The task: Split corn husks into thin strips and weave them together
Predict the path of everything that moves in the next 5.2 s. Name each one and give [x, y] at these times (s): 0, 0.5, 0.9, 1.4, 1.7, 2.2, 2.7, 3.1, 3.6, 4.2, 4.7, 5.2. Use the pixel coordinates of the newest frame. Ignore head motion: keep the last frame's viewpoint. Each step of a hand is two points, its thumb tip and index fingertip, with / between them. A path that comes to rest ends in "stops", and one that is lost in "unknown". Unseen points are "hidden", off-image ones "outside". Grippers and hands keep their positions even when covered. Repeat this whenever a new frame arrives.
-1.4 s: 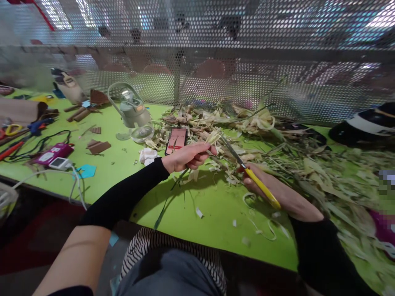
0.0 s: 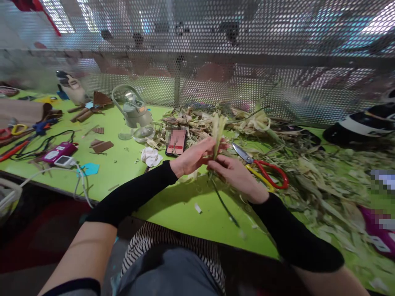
red and yellow handled scissors: [262, 168] [262, 168] [248, 163] [256, 171] [263, 169] [246, 172] [237, 170] [250, 169] stops
corn husk strips on a green stem: [215, 155] [205, 142] [194, 134] [193, 125] [196, 121] [194, 121] [197, 121] [200, 124] [219, 157] [213, 157] [218, 155] [214, 156]
left hand: [217, 141]/[224, 144] [205, 135]/[210, 136] [195, 129]/[201, 133] [199, 125]/[203, 129] [202, 125]/[204, 132] [201, 125]/[201, 132] [204, 125]/[201, 134] [208, 128]/[200, 137] [226, 168]/[215, 171] [212, 154]/[213, 159] [215, 160]/[212, 162] [214, 159]/[211, 161]
right hand: [205, 161]/[208, 169] [208, 156]/[208, 167] [238, 161]/[242, 161] [251, 175]/[263, 178] [258, 172]/[269, 174] [235, 180]/[245, 169] [230, 175]/[238, 172] [250, 174]/[254, 172] [217, 147]/[223, 158] [219, 150]/[221, 152] [210, 153]/[215, 159] [211, 152]/[214, 157]

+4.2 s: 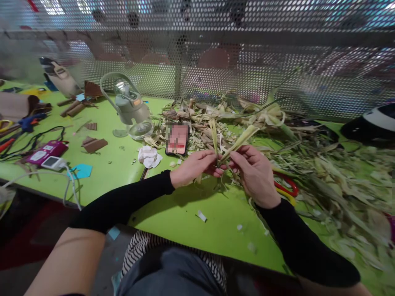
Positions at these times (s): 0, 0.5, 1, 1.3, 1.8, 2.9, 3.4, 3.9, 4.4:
left hand: [219, 156]/[220, 161] [222, 162]/[219, 165] [222, 161]/[218, 163] [218, 161]/[218, 163] [218, 161]/[213, 161] [222, 160]/[214, 156] [217, 154]/[213, 158] stops
right hand: [228, 151]/[230, 153] [217, 156]/[222, 162] [219, 155]/[221, 159] [218, 156]/[224, 156] [214, 159]/[224, 159] [220, 154]/[218, 154] [226, 152]/[225, 151] [217, 156]/[219, 158] [217, 157]/[218, 157]

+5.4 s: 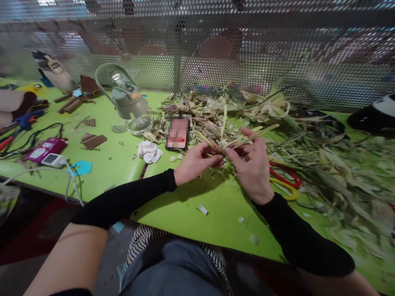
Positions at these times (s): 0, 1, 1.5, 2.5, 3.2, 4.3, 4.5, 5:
corn husk strips on a green stem: [223, 150] [222, 150] [209, 149] [219, 149] [218, 149] [210, 152] stops
left hand: [224, 156]/[219, 152] [225, 158]/[222, 155] [208, 145]/[209, 142] [217, 148]/[219, 148] [217, 152]/[215, 146] [209, 149]/[218, 147] [209, 154]/[219, 150] [212, 153]/[217, 150]
right hand: [223, 147]/[237, 129] [224, 145]/[226, 145] [214, 160]/[204, 158] [221, 147]/[217, 150] [219, 148]/[220, 150] [215, 156]/[211, 152] [216, 156]/[209, 155] [217, 157]/[213, 155]

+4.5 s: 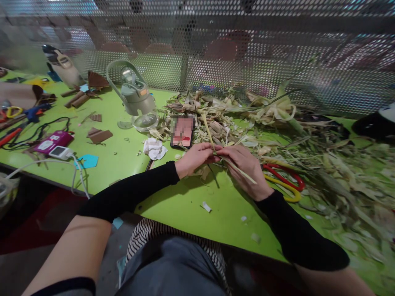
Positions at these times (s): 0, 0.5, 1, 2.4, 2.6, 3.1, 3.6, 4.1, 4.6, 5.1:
left hand: [214, 153]/[225, 149] [217, 152]/[222, 150] [217, 155]/[222, 151] [214, 155]/[218, 146] [216, 152]/[217, 148] [218, 158]/[219, 155] [219, 152]/[221, 156] [217, 160]/[219, 165] [218, 159]/[221, 164] [220, 161]/[224, 165]
right hand: [221, 156]/[214, 154] [222, 157]/[218, 154] [221, 158]/[216, 157] [215, 154]/[219, 151] [217, 153]/[219, 153] [215, 158]/[208, 154] [216, 157]/[213, 152] [217, 154]/[214, 153] [220, 153]/[222, 157] [221, 153]/[222, 154]

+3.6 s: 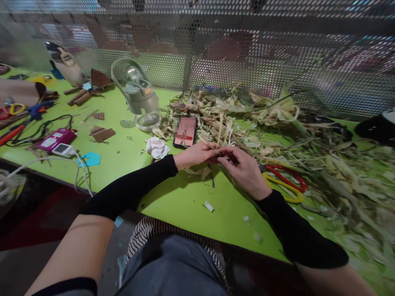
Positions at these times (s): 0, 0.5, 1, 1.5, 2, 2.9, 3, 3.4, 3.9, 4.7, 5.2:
corn husk strips on a green stem: [218, 151] [220, 153] [223, 154] [224, 156] [220, 158] [224, 158] [224, 158] [224, 158] [223, 160] [222, 158] [217, 152]
left hand: [222, 152]/[224, 156] [220, 160]/[222, 165] [221, 159]/[224, 164] [223, 161]/[227, 165] [221, 159]/[227, 161] [222, 163]/[224, 160] [222, 162]/[223, 159] [221, 160]/[221, 157] [222, 160]/[223, 158] [224, 161]/[223, 157] [217, 152]/[222, 143]
right hand: [219, 157]/[216, 152] [220, 154]/[217, 153] [224, 153]/[225, 157] [224, 153]/[226, 154] [224, 157]/[221, 158] [231, 156]/[228, 160] [232, 155]/[228, 159] [229, 158]/[226, 160] [227, 160]/[222, 162] [225, 159]/[222, 157] [218, 156]/[219, 159]

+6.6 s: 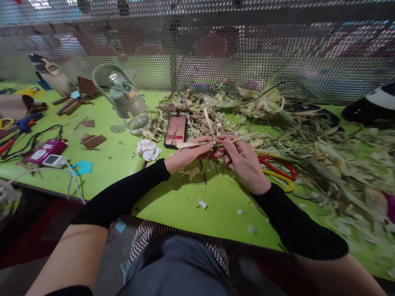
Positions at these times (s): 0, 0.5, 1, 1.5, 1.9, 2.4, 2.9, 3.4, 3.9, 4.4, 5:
corn husk strips on a green stem: [214, 144] [216, 148] [216, 151] [219, 146] [214, 149] [219, 152] [221, 153] [213, 148] [218, 151] [205, 149] [206, 151]
left hand: [217, 141]/[221, 142] [215, 152]/[218, 152] [223, 154]/[215, 161] [220, 147]/[216, 159] [215, 149]/[211, 152] [222, 158]/[216, 163] [224, 157]/[215, 166] [213, 145]/[215, 150] [219, 150]/[212, 155] [210, 144]/[210, 141] [210, 144]/[209, 141]
right hand: [221, 137]/[214, 141] [216, 142]/[212, 141] [215, 143]/[212, 144] [219, 140]/[217, 145] [211, 147]/[212, 145] [214, 145]/[221, 146] [216, 142]/[220, 145] [213, 144]/[218, 149] [219, 140]/[225, 153] [205, 156]/[214, 168] [197, 162]/[210, 174]

